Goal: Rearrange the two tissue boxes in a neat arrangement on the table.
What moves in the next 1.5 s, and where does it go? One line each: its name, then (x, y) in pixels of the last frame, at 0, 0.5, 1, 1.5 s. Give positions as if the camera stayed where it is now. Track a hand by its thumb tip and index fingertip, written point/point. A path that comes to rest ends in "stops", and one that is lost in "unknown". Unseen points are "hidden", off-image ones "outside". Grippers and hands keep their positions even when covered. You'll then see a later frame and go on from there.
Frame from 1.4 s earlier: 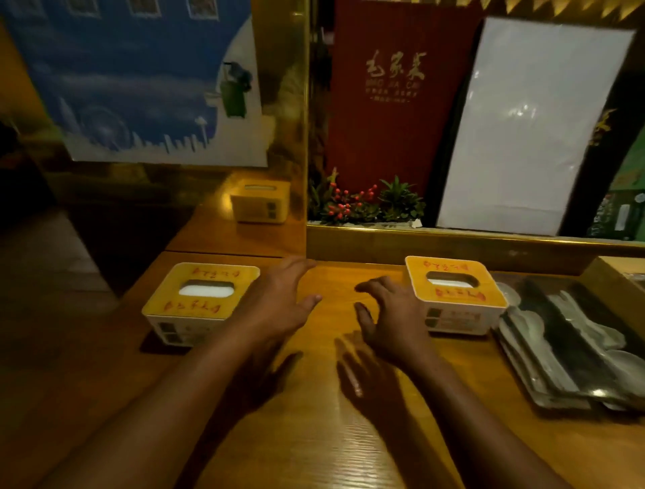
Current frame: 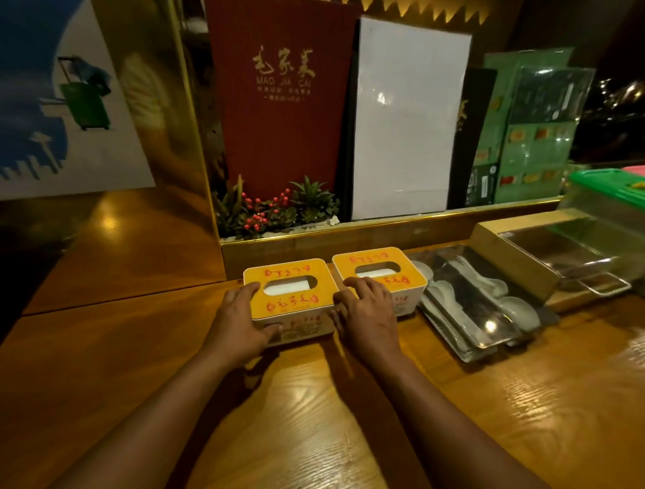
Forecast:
left hand: (281, 326)/(258, 280) (289, 323)/(265, 278) (291, 324)/(265, 277) (295, 326)/(269, 276)
right hand: (330, 312)/(335, 298) (336, 309)/(343, 296) (338, 307)/(344, 296) (339, 309)/(344, 289)

